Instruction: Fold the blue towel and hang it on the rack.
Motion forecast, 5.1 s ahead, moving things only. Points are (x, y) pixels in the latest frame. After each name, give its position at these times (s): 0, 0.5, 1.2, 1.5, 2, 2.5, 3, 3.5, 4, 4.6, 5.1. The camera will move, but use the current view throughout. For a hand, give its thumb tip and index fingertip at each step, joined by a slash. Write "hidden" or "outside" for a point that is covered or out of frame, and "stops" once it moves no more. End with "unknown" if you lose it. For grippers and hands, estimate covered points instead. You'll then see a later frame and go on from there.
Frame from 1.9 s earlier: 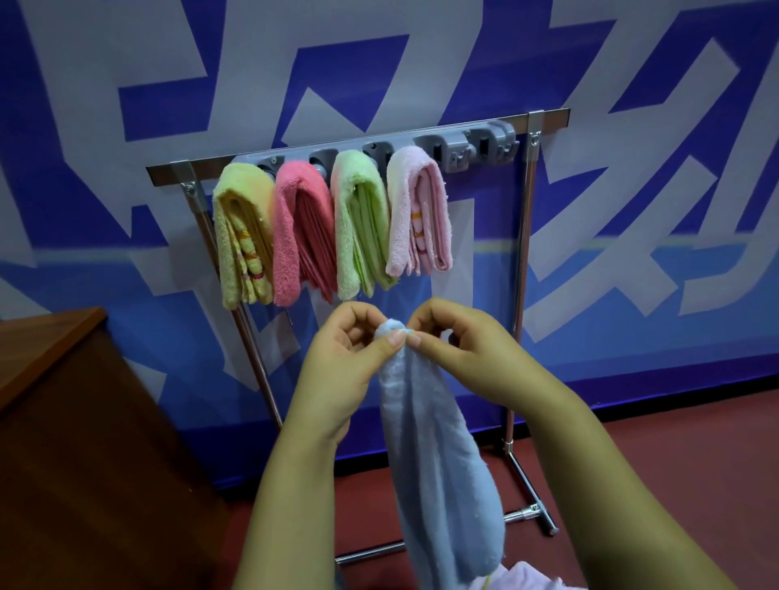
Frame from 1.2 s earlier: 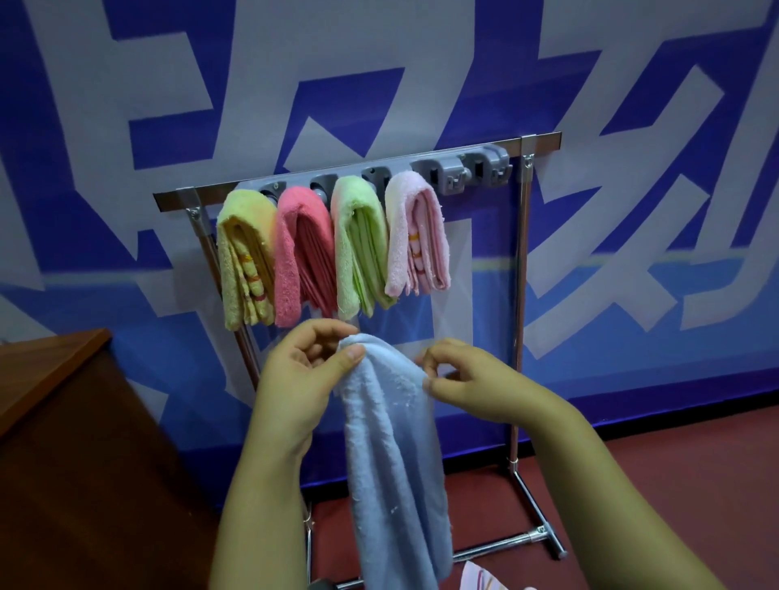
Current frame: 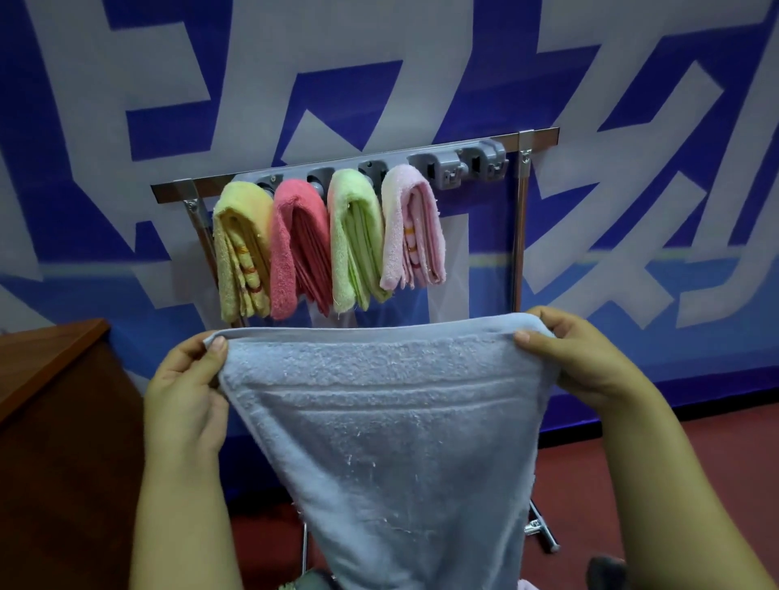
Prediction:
blue towel: (402, 450) (405, 454) (426, 478) (428, 495) (423, 488) (433, 444) (441, 437) (417, 442) (418, 441) (423, 469) (421, 478)
left hand: (225, 339)/(227, 336) (241, 356)/(248, 351) (390, 354)/(388, 352) (403, 357)/(407, 350) (402, 368)/(419, 332) (419, 396)/(407, 374) (377, 410)/(358, 408) (331, 359)/(328, 327) (328, 339)/(327, 350) (398, 340)/(406, 345) (396, 341)/(407, 328)
right hand: (513, 342)/(517, 339) (527, 322)/(517, 329) (418, 348)/(409, 360) (410, 348)/(401, 353) (403, 354)/(399, 337) (432, 314)/(431, 326) (480, 294)/(470, 302) (491, 315)/(479, 313) (465, 318)/(457, 322) (407, 334)/(402, 331) (412, 335)/(402, 321)

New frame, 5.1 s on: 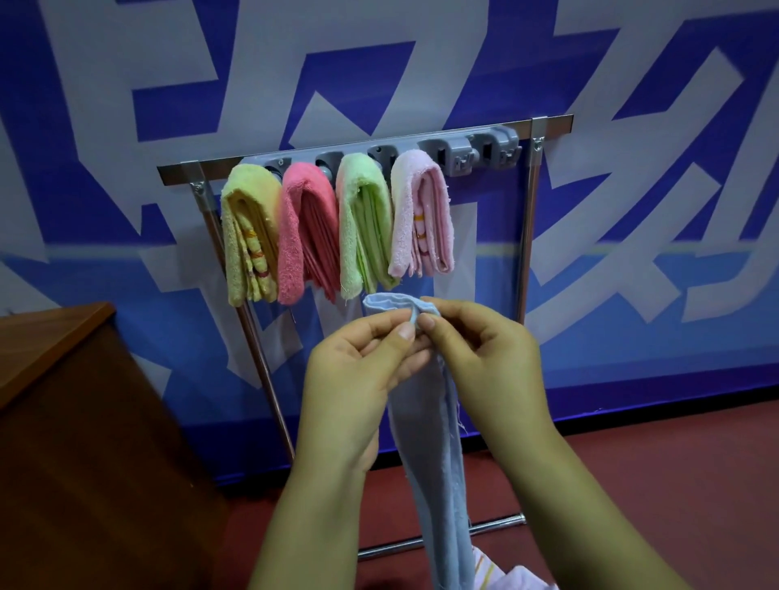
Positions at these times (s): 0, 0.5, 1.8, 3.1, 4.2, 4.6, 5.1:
blue towel: (432, 462) (434, 454) (422, 433) (420, 401) (421, 482) (419, 412) (404, 442)
left hand: (408, 326)/(420, 313) (407, 331)/(414, 293) (383, 310)/(386, 283) (433, 238)/(426, 228) (375, 337)/(391, 362) (399, 389)/(378, 318) (384, 328)/(396, 294)
right hand: (424, 320)/(415, 306) (434, 319)/(415, 294) (452, 295)/(434, 295) (435, 432)/(420, 425) (435, 373)/(407, 339) (448, 349)/(430, 305) (458, 363)/(456, 278)

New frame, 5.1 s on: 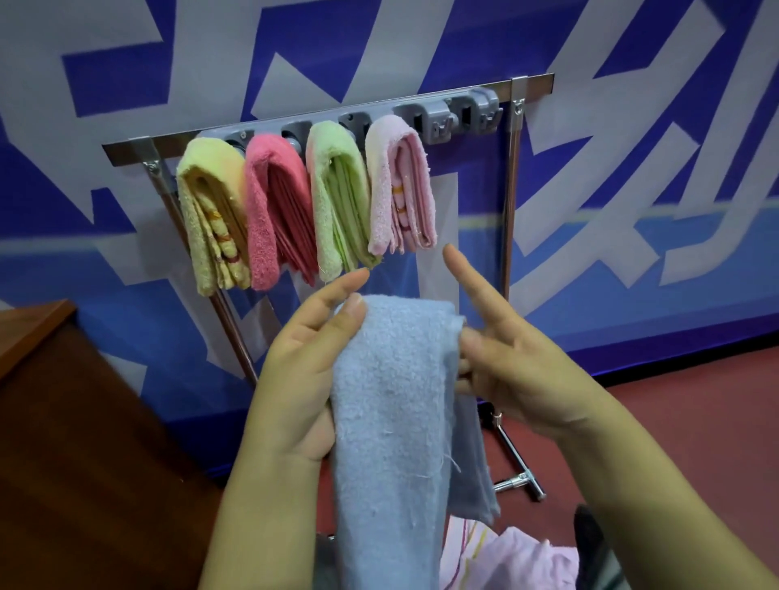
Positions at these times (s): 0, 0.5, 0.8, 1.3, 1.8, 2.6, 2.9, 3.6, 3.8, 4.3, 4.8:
blue towel: (396, 432) (399, 383) (387, 421) (417, 411) (401, 420) (427, 373) (439, 374) (412, 368) (433, 374) (488, 347) (504, 232)
left hand: (367, 311)/(378, 273) (352, 306)/(348, 265) (360, 310)/(353, 257) (370, 323)/(359, 267) (369, 306)/(376, 261) (371, 283)/(342, 219) (368, 259)/(347, 208) (381, 236)/(347, 176) (396, 236)/(366, 171) (417, 228)/(397, 181) (548, 165)/(487, 136)
right hand: (450, 344)/(442, 252) (424, 321)/(413, 253) (425, 329)/(414, 258) (419, 329)/(415, 330) (474, 308)/(454, 230) (429, 270)/(392, 226) (437, 258)/(403, 207) (453, 271)/(434, 234) (439, 292)/(424, 270) (469, 215)/(449, 195) (504, 84)/(483, 68)

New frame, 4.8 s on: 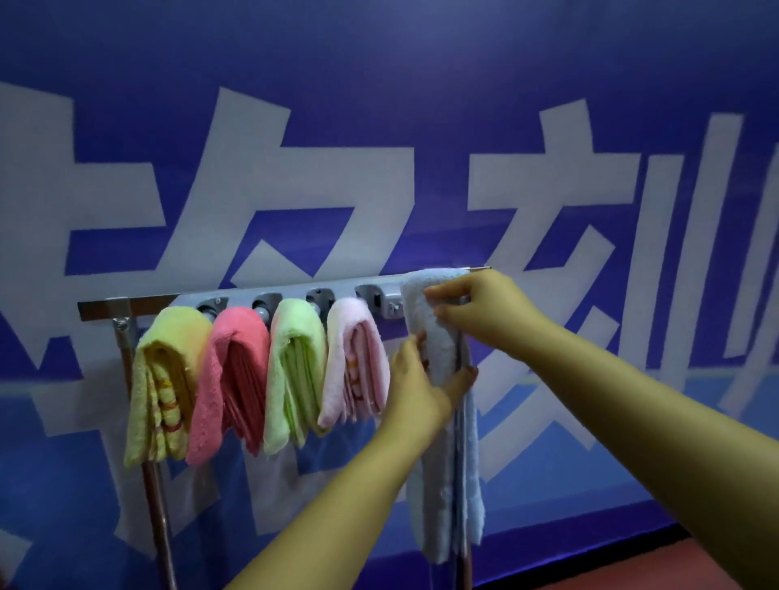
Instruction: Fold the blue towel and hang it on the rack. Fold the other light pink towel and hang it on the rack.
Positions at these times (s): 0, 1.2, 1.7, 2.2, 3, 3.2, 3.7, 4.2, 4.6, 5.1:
blue towel: (444, 426) (398, 361) (404, 355) (399, 386) hidden hidden hidden hidden (412, 349) (412, 349)
left hand: (479, 368)/(429, 333) (394, 298)/(389, 270) (400, 319)/(408, 308) (405, 334)/(411, 293) outside outside outside outside outside outside
right hand: (438, 302)/(422, 287) (436, 238)/(425, 228) (470, 331)/(471, 314) (428, 377)/(427, 370) outside outside outside outside outside (432, 531)/(413, 506)

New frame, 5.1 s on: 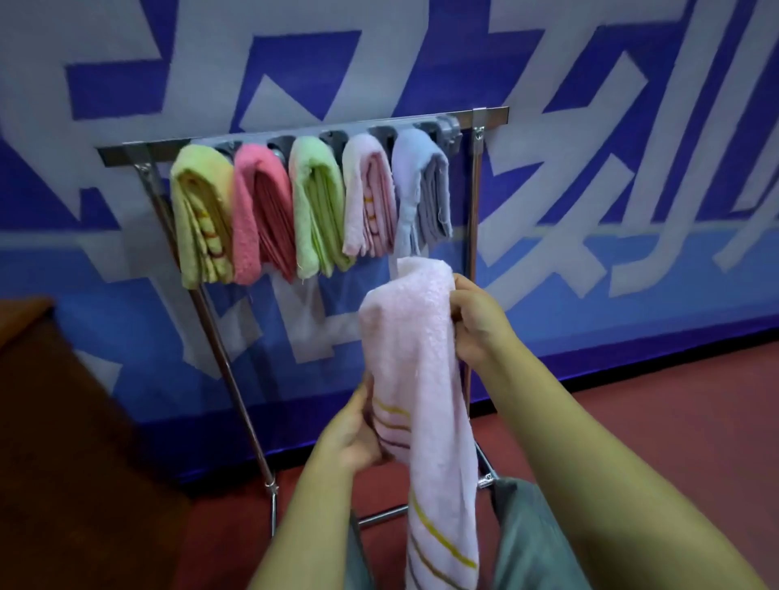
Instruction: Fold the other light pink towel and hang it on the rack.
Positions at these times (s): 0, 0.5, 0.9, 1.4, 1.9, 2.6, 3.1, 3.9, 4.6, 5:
light pink striped towel: (426, 408) (397, 410) (394, 393) (387, 380) (388, 360) (375, 365) (352, 361) (386, 371) (359, 402) (374, 393)
left hand: (380, 372)/(409, 392) (363, 305)/(341, 315) (368, 277)/(365, 269) (315, 263)/(316, 259) (339, 271)/(327, 223) (314, 257)/(324, 263) (202, 249)/(210, 252) (241, 305)/(250, 301) (356, 281)/(353, 288) (357, 278)/(374, 278)
right hand: (445, 312)/(430, 290) (401, 325)/(395, 300) (400, 306)/(379, 293) (351, 281)/(351, 289) (359, 251)/(346, 262) (366, 282)/(362, 287) (452, 284)/(440, 289) (456, 264)/(448, 269) (357, 274)/(359, 292) (357, 290)/(361, 286)

